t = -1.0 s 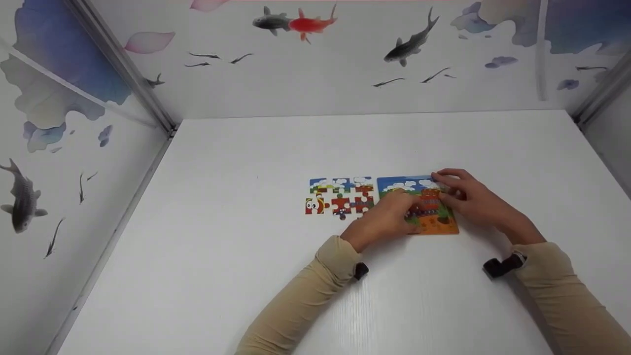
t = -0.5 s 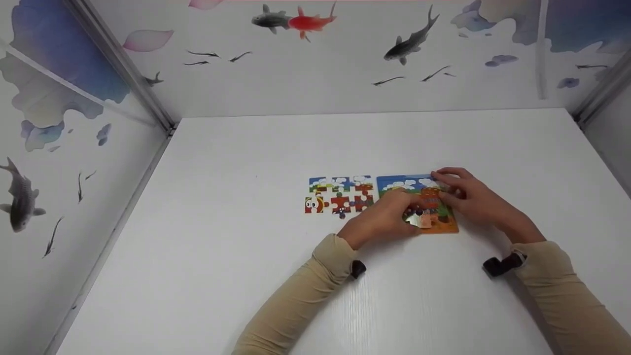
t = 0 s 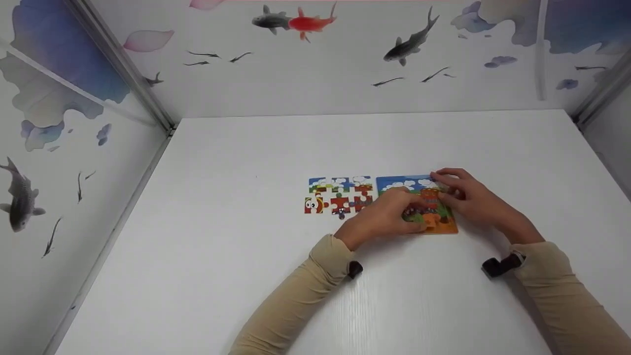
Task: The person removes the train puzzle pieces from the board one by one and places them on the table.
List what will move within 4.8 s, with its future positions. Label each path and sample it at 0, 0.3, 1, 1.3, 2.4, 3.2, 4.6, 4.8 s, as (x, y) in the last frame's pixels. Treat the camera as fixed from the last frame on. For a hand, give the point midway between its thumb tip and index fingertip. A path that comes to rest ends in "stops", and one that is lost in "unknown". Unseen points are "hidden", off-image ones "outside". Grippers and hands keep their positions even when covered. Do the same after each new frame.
orange puzzle piece with cactus edge: (424, 219) (420, 212) (379, 195) (364, 196) (345, 217) (344, 230) hidden hidden
left hand: (429, 219) (426, 212) (386, 196) (369, 199) (352, 222) (347, 232) (394, 234) (402, 231)

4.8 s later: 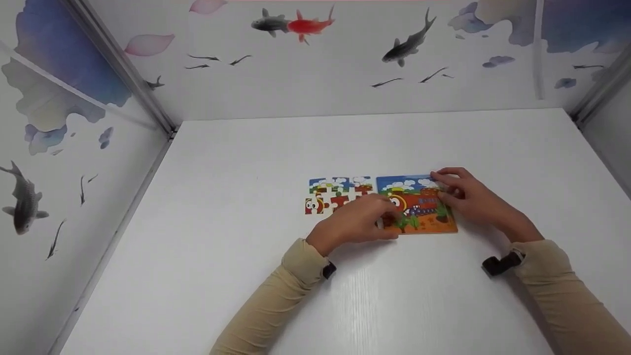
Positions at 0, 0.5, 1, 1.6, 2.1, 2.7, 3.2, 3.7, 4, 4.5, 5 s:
corner puzzle piece with green cactus: (398, 225) (398, 225) (398, 225) (398, 225) (399, 221) (398, 222) (395, 210) (357, 201) (336, 205) (321, 214) (316, 225)
left hand: (402, 231) (405, 220) (405, 219) (404, 217) (406, 219) (407, 223) (402, 210) (364, 202) (345, 207) (328, 216) (323, 226)

